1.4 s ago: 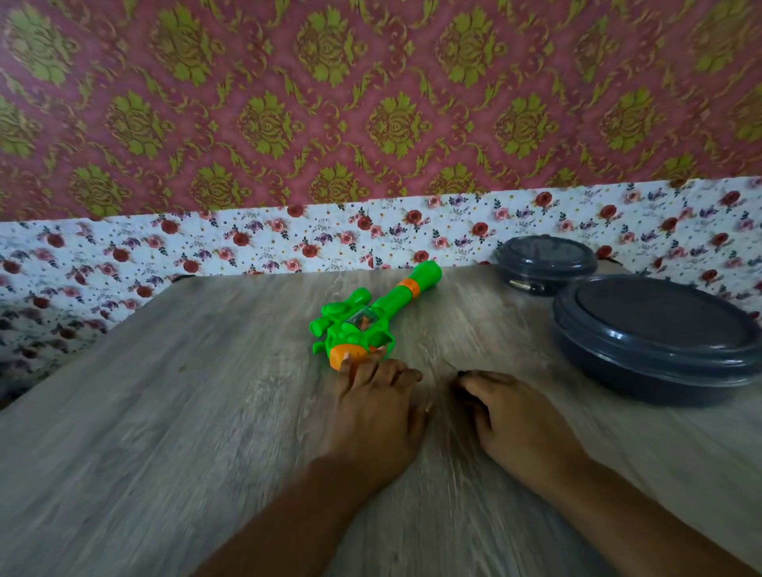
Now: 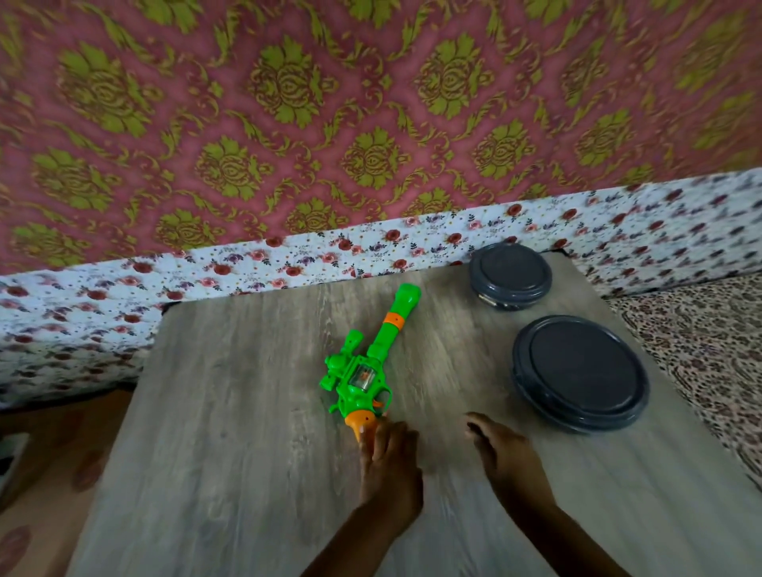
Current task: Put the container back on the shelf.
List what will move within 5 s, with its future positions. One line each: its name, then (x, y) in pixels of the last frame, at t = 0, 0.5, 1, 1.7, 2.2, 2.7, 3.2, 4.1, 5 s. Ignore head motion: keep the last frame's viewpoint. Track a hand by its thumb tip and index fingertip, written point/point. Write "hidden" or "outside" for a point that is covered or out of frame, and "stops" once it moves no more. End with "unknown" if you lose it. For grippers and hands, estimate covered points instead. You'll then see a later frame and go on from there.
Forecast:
small round grey lidded container: (510, 275) (510, 275) (507, 274) (461, 286) (318, 363) (208, 425) (31, 536) outside outside
large round grey lidded container: (580, 371) (575, 372) (571, 375) (566, 377) (467, 411) (359, 425) (215, 465) outside outside
small black-handled screwdriver: (473, 428) (640, 335) (644, 356) (643, 375) (548, 422) (442, 409) (319, 427) outside outside
left hand: (418, 483)/(415, 453) (497, 351)/(482, 337) (514, 271)/(483, 295) (455, 303)/(432, 296) (292, 396)/(269, 377) (182, 477)/(158, 459) outside outside outside
right hand: (470, 429)/(460, 412) (631, 333)/(624, 348) (627, 343)/(628, 370) (626, 366)/(625, 388) (535, 412)/(530, 452) (432, 403)/(438, 446) (296, 420)/(299, 440) outside outside

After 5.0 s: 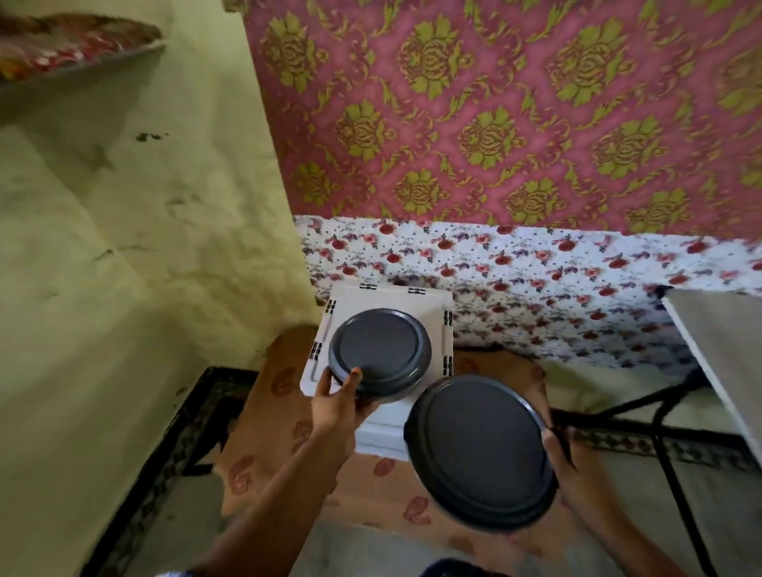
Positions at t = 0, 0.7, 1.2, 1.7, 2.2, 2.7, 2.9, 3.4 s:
small round grey lidded container: (380, 353) (399, 343) stops
large round grey lidded container: (481, 451) (387, 488) (339, 450) (360, 407) (367, 395) (289, 366) (289, 366) hidden
small black-handled screwdriver: (564, 443) (504, 515) (451, 498) (448, 445) (453, 428) (377, 423) (325, 374) (327, 345)
left hand: (363, 372)/(340, 361) (374, 406)/(361, 398) (351, 475)/(344, 451) (355, 420)/(352, 424) (354, 420)/(357, 418) (318, 424)/(305, 389) (319, 423)/(317, 381) (318, 433)/(317, 387)
right hand: (544, 425)/(548, 449) (490, 505)/(484, 510) (438, 484)/(431, 502) (443, 447)/(433, 444) (443, 430)/(433, 424) (360, 425)/(354, 421) (326, 377)/(313, 363) (328, 361)/(329, 350)

